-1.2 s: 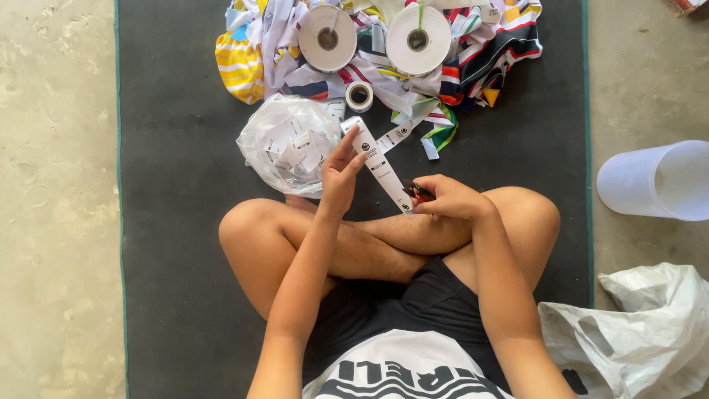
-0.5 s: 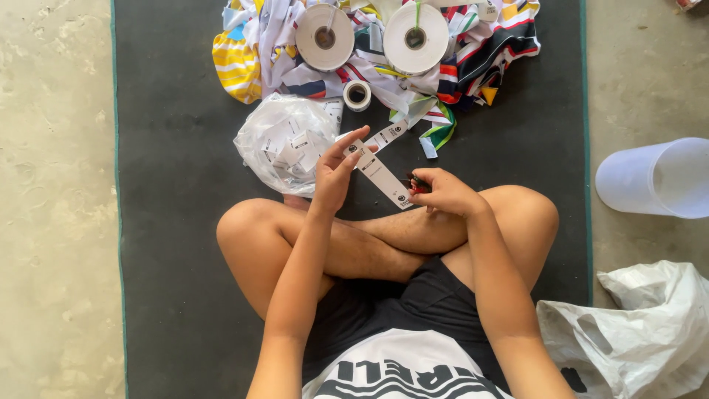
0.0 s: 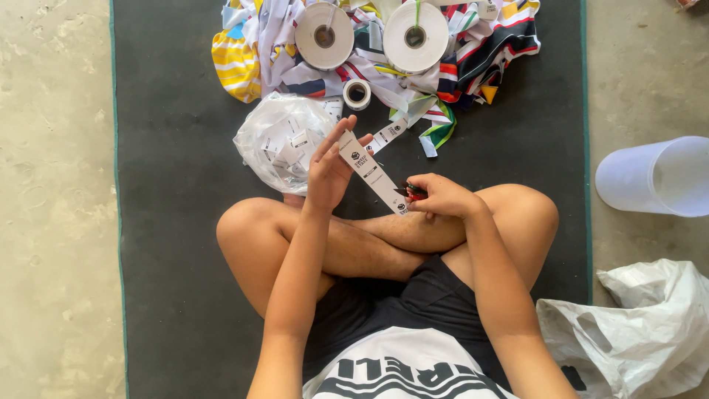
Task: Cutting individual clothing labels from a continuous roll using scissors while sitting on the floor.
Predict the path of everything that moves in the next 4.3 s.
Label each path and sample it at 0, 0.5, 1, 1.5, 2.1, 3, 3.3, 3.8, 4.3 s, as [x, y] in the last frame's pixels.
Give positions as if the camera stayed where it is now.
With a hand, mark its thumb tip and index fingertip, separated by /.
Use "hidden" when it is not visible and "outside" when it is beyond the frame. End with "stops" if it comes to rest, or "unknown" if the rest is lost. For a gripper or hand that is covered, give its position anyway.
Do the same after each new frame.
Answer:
white printed label strip: [372, 173] [366, 162] [376, 164] [393, 160] [394, 182] [388, 171] [387, 170] [378, 165] [373, 164]
red and black thread snips: [412, 193] [414, 169] [407, 173] [422, 166] [421, 175] [423, 167] [432, 164] [425, 165] [418, 166]
left hand: [333, 149]/[342, 119] [343, 153]/[348, 119] [360, 157]/[366, 124] [382, 174]/[390, 142] [391, 181]/[411, 164] [383, 167]/[394, 144] [383, 169]/[397, 145] [346, 156]/[380, 132] [359, 161]/[384, 136]
right hand: [408, 207]/[409, 202] [400, 192]/[399, 171] [378, 186]/[382, 177] [394, 178]/[397, 172] [394, 196]/[404, 194] [398, 181]/[396, 173] [403, 170]/[403, 162] [395, 179]/[392, 172] [395, 176]/[393, 168]

